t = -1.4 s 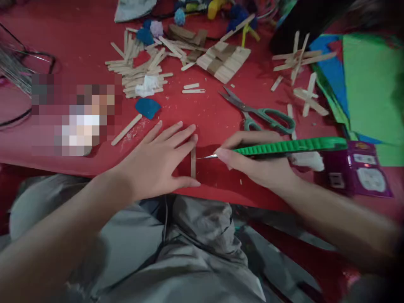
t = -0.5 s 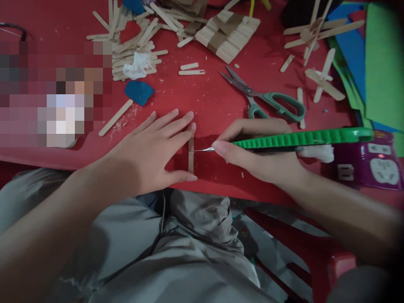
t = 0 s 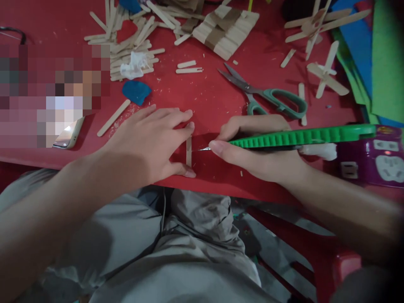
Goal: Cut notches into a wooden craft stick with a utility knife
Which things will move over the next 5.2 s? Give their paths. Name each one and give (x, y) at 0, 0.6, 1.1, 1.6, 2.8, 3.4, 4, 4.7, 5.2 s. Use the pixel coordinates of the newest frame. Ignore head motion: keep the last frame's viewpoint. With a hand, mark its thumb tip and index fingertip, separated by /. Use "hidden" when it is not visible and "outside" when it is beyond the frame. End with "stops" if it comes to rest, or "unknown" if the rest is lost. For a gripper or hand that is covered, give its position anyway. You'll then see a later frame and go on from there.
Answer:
green utility knife: (289, 138) (290, 137) (286, 133) (282, 133) (285, 133) (285, 139) (285, 135) (287, 138) (286, 134)
left hand: (185, 168)/(192, 132) (191, 172)/(196, 133) (191, 174)/(195, 132) (192, 173)/(195, 132) (191, 170)/(197, 132) (190, 170)/(196, 132) (190, 167)/(194, 130) stops

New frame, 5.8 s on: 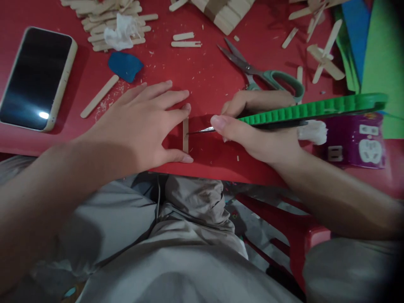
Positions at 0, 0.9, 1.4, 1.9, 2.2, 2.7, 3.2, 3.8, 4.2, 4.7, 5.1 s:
green utility knife: (293, 112) (294, 107) (298, 112) (296, 108) (294, 113) (299, 106) (297, 110) (297, 108) (295, 109) (299, 107) (299, 107)
right hand: (200, 122)/(227, 137) (198, 121)/(228, 138) (200, 119)/(231, 138) (202, 119)/(228, 137) (200, 122)/(227, 138) (206, 115)/(230, 134) (203, 121)/(228, 136) (205, 118)/(226, 135) (200, 118)/(227, 136) stops

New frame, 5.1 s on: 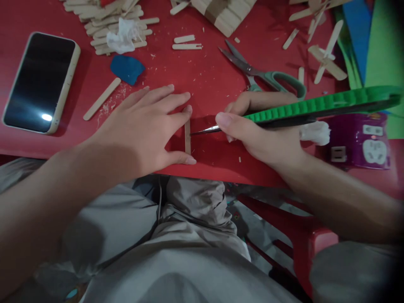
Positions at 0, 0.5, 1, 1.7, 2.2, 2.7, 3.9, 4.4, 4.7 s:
green utility knife: (302, 108) (296, 113) (303, 108) (305, 106) (299, 110) (300, 112) (302, 109) stops
left hand: (187, 152)/(189, 110) (186, 154)/(187, 111) (190, 152)/(190, 111) (187, 152)/(190, 112) (185, 152)/(187, 111) (183, 152)/(187, 109) (185, 157)/(191, 113) (187, 159)/(192, 115) (188, 160)/(196, 119)

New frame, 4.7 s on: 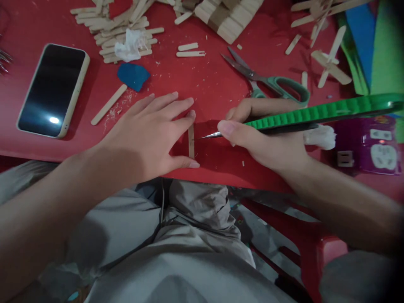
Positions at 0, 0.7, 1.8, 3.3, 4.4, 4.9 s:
green utility knife: (305, 115) (310, 112) (352, 84) (291, 98) (357, 69) (291, 80)
short wooden craft stick: (191, 141) (191, 140) (197, 107) (206, 114) (176, 102) (183, 122)
left hand: (192, 163)/(199, 123) (191, 164)/(201, 125) (175, 127)/(200, 92) (195, 142)/(196, 80) (180, 83)/(181, 69) (183, 85)/(185, 85)
right hand: (206, 126)/(233, 141) (210, 119)/(231, 132) (272, 89)/(254, 90) (244, 92)/(247, 46) (264, 78)/(271, 83) (305, 51)/(250, 81)

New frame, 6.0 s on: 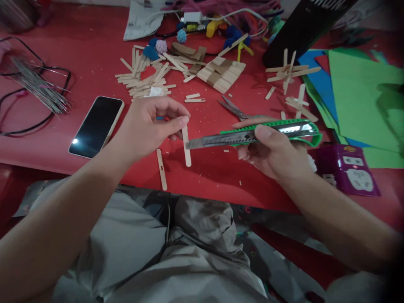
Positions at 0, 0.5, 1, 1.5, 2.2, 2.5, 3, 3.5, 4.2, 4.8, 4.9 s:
green utility knife: (256, 136) (256, 142) (253, 148) (254, 148) (254, 149) (254, 149) (254, 149) (259, 154) (252, 151) (257, 144) (258, 143)
short wooden craft stick: (187, 145) (185, 146) (184, 145) (184, 145) (185, 145) (184, 145) (184, 145) (188, 150) (189, 150) (191, 154) (192, 155)
left hand: (187, 122)/(189, 122) (187, 129)/(189, 130) (186, 129)/(185, 131) (186, 130)/(185, 130) (185, 129)/(185, 130) (185, 129)/(184, 129) (186, 129)/(184, 129) (194, 136)/(191, 135) (190, 166)/(193, 135) (192, 170)/(195, 139) (192, 172)/(196, 140)
right hand: (248, 124)/(234, 128) (237, 140)/(230, 139) (226, 151)/(223, 142) (225, 151)/(223, 143) (224, 152)/(222, 143) (225, 152)/(223, 143) (223, 152)/(221, 145) (214, 158)/(215, 150) (211, 152)/(213, 153) (212, 145)/(218, 152) (217, 142)/(219, 150)

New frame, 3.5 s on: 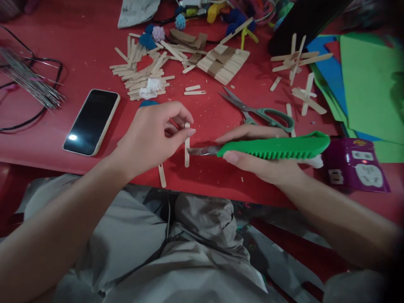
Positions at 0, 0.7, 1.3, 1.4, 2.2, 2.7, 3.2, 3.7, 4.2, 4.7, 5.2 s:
green utility knife: (263, 149) (255, 146) (261, 139) (262, 137) (261, 137) (264, 138) (262, 137) (265, 136) (262, 139) (268, 137) (269, 137)
short wooden craft stick: (187, 146) (188, 145) (191, 150) (192, 151) (192, 150) (193, 151) (192, 151) (193, 151) (193, 151) (197, 152) (196, 149)
left hand: (193, 131)/(190, 130) (190, 162)/(192, 130) (191, 167)/(194, 134) (192, 169)/(196, 135) (192, 169)/(193, 133) (191, 170)/(194, 133) (193, 170)/(196, 134) (192, 170)/(195, 134) (193, 169)/(196, 135) (198, 169)/(196, 136) (200, 166)/(197, 140)
right hand: (214, 154)/(216, 145) (211, 147)/(214, 149) (212, 140)/(219, 147) (217, 137)/(220, 145) (217, 137)/(220, 148) (215, 137)/(222, 150) (218, 134)/(220, 147) (218, 133)/(223, 146) (214, 137)/(220, 148) (220, 132)/(227, 148) (219, 134)/(227, 149)

